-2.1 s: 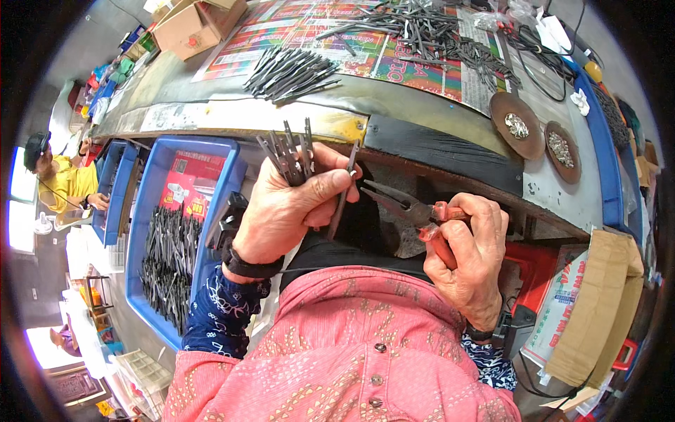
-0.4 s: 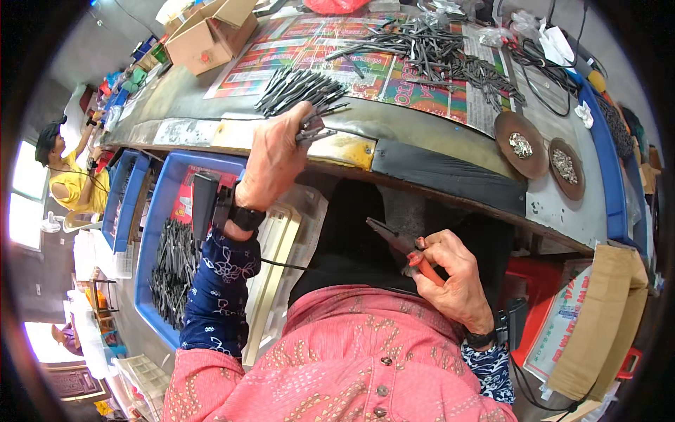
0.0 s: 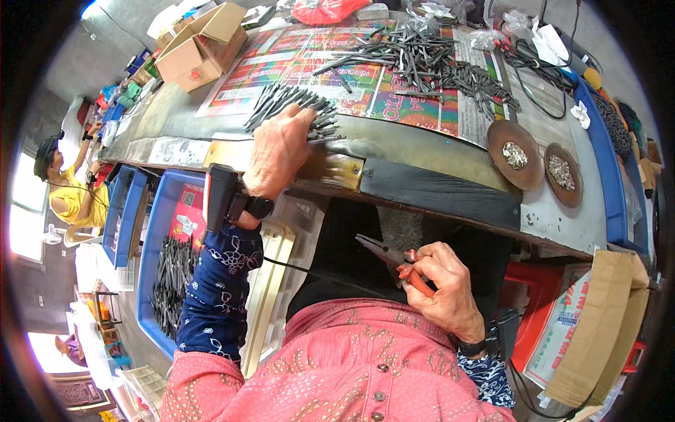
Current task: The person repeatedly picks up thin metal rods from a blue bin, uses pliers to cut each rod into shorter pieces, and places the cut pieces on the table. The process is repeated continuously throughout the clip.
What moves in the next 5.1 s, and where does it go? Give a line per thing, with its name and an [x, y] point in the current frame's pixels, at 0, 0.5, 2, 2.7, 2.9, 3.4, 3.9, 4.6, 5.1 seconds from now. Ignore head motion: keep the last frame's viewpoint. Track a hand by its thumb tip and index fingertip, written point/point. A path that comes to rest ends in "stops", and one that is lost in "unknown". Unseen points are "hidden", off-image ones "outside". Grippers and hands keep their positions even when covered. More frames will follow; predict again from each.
red-handled pliers: [399, 263] [417, 252] [400, 289] [404, 266] [405, 262] [404, 265] [420, 252] [404, 275] [402, 296]
bundle of thin dark metal rods: [314, 128] [312, 166] [321, 290] [303, 120] [311, 115] [321, 118] [292, 202] [282, 248] [313, 314]
left hand: [302, 131]/[310, 121] [335, 174]/[334, 165] [341, 279]/[353, 255] [303, 130]/[300, 111] [305, 123]/[307, 109] [311, 117]/[313, 113] [331, 204]/[335, 197] [323, 262]/[331, 256] [338, 281]/[347, 272]
right hand: [410, 280]/[409, 271] [428, 272]/[429, 262] [403, 320]/[405, 303] [412, 285]/[413, 274] [414, 283]/[415, 273] [415, 286]/[416, 274] [429, 274]/[435, 264] [418, 294]/[425, 289] [411, 328]/[412, 312]

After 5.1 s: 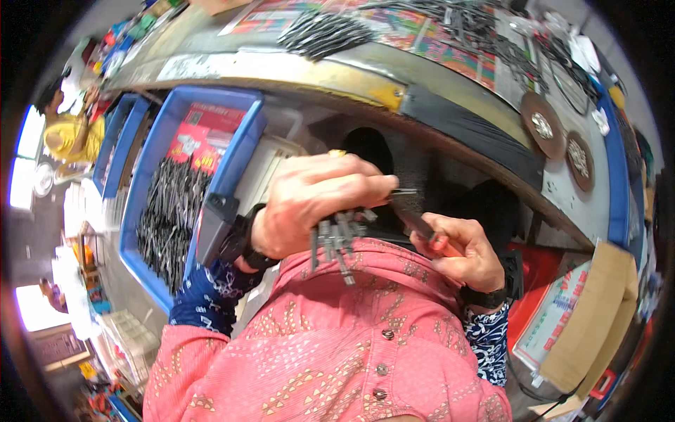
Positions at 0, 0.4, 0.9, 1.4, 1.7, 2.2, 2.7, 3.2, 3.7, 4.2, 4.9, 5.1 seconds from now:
red-handled pliers: [427, 232] [429, 207] [416, 190] [393, 192] [405, 197] [424, 191] [434, 195] [430, 194] [428, 194] [429, 194] [444, 189] [459, 181]
bundle of thin dark metal rods: [337, 232] [315, 166] [181, 179] [183, 262] hidden hidden hidden hidden hidden hidden hidden hidden
small bunch of thin dark metal rods: hidden hidden hidden hidden hidden hidden hidden hidden hidden hidden [379, 56] [402, 92]
left hand: [370, 198]/[388, 183] [298, 168]/[302, 142] [191, 178]/[176, 180] [188, 264]/[179, 255] [177, 240]/[168, 218] [249, 113]/[249, 98] [349, 49]/[348, 41] [359, 50]/[352, 43] [358, 59]/[356, 57] [368, 63]/[367, 60] [379, 61]/[379, 53] [404, 88]/[404, 86]
right hand: [433, 268]/[435, 252] [433, 242]/[435, 227] [422, 221]/[423, 210] [403, 222]/[403, 208] [413, 227]/[415, 212] [428, 226]/[432, 206] [433, 222]/[442, 209] [429, 222]/[437, 206] [432, 223]/[439, 209] [432, 224]/[438, 208] [440, 216]/[450, 199] [459, 205]/[470, 197]

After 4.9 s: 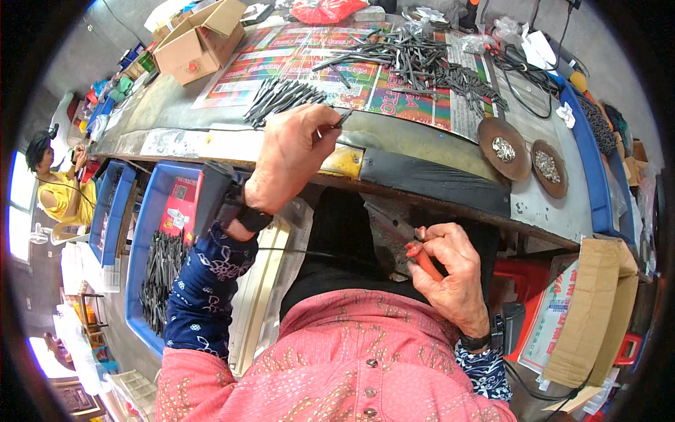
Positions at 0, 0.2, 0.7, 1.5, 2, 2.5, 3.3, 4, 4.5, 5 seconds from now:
red-handled pliers: [411, 239] [423, 230] [428, 240] [424, 250] [419, 255] [412, 267] [416, 251] [416, 242] [419, 253] [417, 263]
small bunch of thin dark metal rods: [333, 124] [356, 162] [363, 229] [366, 254] [357, 251] [362, 254] [312, 129] [328, 122] [322, 224] [323, 241]
left hand: [335, 130]/[333, 123] [357, 159]/[357, 155] [363, 206]/[371, 203] [367, 239]/[371, 235] [357, 230]/[361, 230] [365, 250]/[361, 240] [324, 133]/[323, 121] [335, 128]/[329, 123] [354, 221]/[363, 217] [358, 244]/[361, 236]
right hand: [412, 264]/[418, 249] [428, 252]/[435, 244] [431, 263]/[443, 249] [430, 267]/[440, 262] [427, 271]/[437, 262] [419, 284]/[425, 275] [420, 275]/[422, 260] [421, 264]/[424, 252] [424, 275]/[433, 259] [424, 282]/[434, 272]

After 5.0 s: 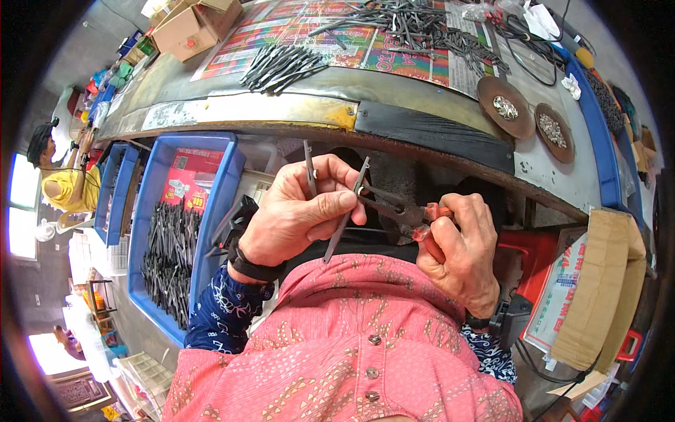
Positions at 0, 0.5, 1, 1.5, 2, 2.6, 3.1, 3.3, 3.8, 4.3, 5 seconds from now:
red-handled pliers: [417, 218] [408, 226] [413, 207] [406, 204] [424, 194] [422, 210] [413, 241] [411, 222] [411, 209] [409, 208] [423, 191]
small bunch of thin dark metal rods: [313, 187] [337, 214] [300, 75] [310, 78] [309, 117] [312, 177] [325, 237] [337, 213] [290, 74] [311, 71] [309, 103]
left hand: [350, 189]/[354, 183] [349, 189]/[368, 172] [298, 79]/[300, 72] [302, 75]/[303, 73] [340, 117]/[336, 112] [345, 174]/[353, 169] [356, 213]/[363, 198] [344, 189]/[372, 165] [296, 76]/[292, 71] [306, 74]/[300, 71] [342, 105]/[337, 106]
right hand: [424, 239]/[434, 228] [408, 256]/[411, 238] [417, 232]/[417, 217] [411, 229]/[413, 213] [428, 216]/[435, 203] [434, 229]/[445, 221] [418, 274]/[418, 257] [413, 253]/[416, 233] [414, 236]/[419, 221] [414, 233]/[418, 217] [430, 216]/[435, 203]

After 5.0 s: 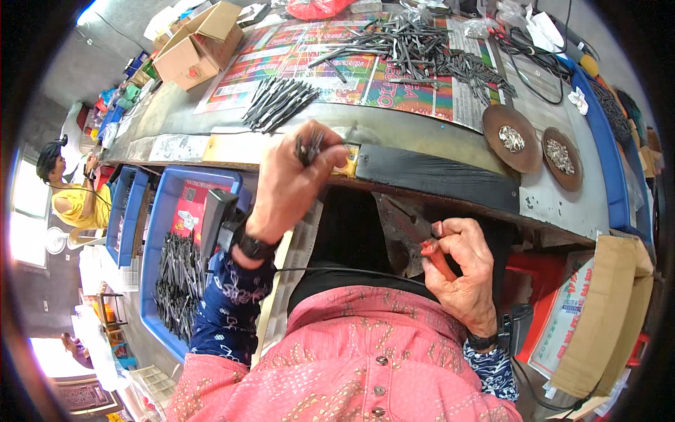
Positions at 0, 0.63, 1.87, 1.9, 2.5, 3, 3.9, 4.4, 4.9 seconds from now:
red-handled pliers: [425, 234] [417, 255] [409, 258] [409, 258] [402, 251] [401, 253] [414, 254] [412, 262] [407, 268]
small bunch of thin dark metal rods: [309, 149] [301, 226] [281, 129] [282, 125] [297, 105] [315, 119] [290, 223] [298, 243] [338, 267]
left hand: [341, 150]/[337, 151] [339, 226]/[347, 224] [292, 123]/[287, 118] [291, 119]/[287, 112] [291, 111]/[292, 98] [308, 126]/[312, 111] [331, 225]/[338, 216] [347, 251]/[346, 235] [349, 241]/[361, 222]
right hand: [432, 258]/[436, 247] [432, 272]/[439, 266] [417, 284]/[416, 269] [417, 283]/[416, 268] [415, 276]/[414, 264] [412, 278]/[412, 262] [427, 274]/[434, 265] [420, 283]/[428, 274] [409, 295]/[413, 277]

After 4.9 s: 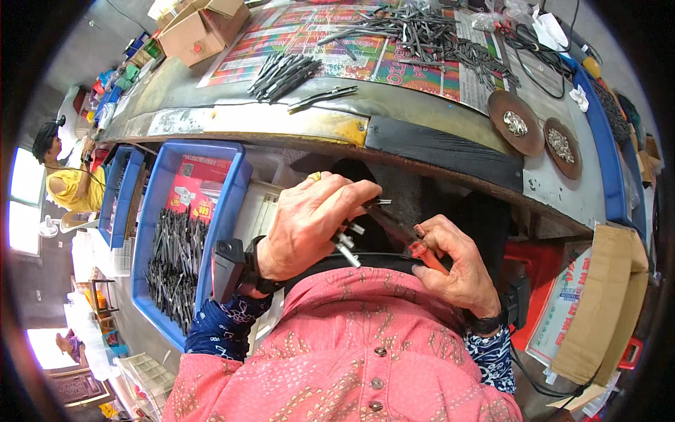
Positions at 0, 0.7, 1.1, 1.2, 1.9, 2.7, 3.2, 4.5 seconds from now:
red-handled pliers: [413, 243] [415, 227] [410, 224] [410, 225] [432, 216] [430, 227] [424, 228] [421, 241]
small bunch of thin dark metal rods: [346, 236] [322, 108] [335, 102] [337, 102] [317, 148] [314, 187] [314, 191] [350, 221]
left hand: [357, 210]/[372, 189] [319, 109]/[326, 94] [324, 96]/[324, 95] [326, 96]/[324, 95] [356, 145]/[364, 157] [352, 186]/[362, 182] [353, 189]/[362, 191] [359, 200]/[373, 185]
right hand: [415, 270]/[419, 252] [422, 249]/[426, 236] [417, 245]/[422, 233] [417, 245]/[421, 233] [437, 237]/[446, 228] [431, 244]/[443, 237] [431, 249]/[441, 239] [421, 271]/[423, 250]

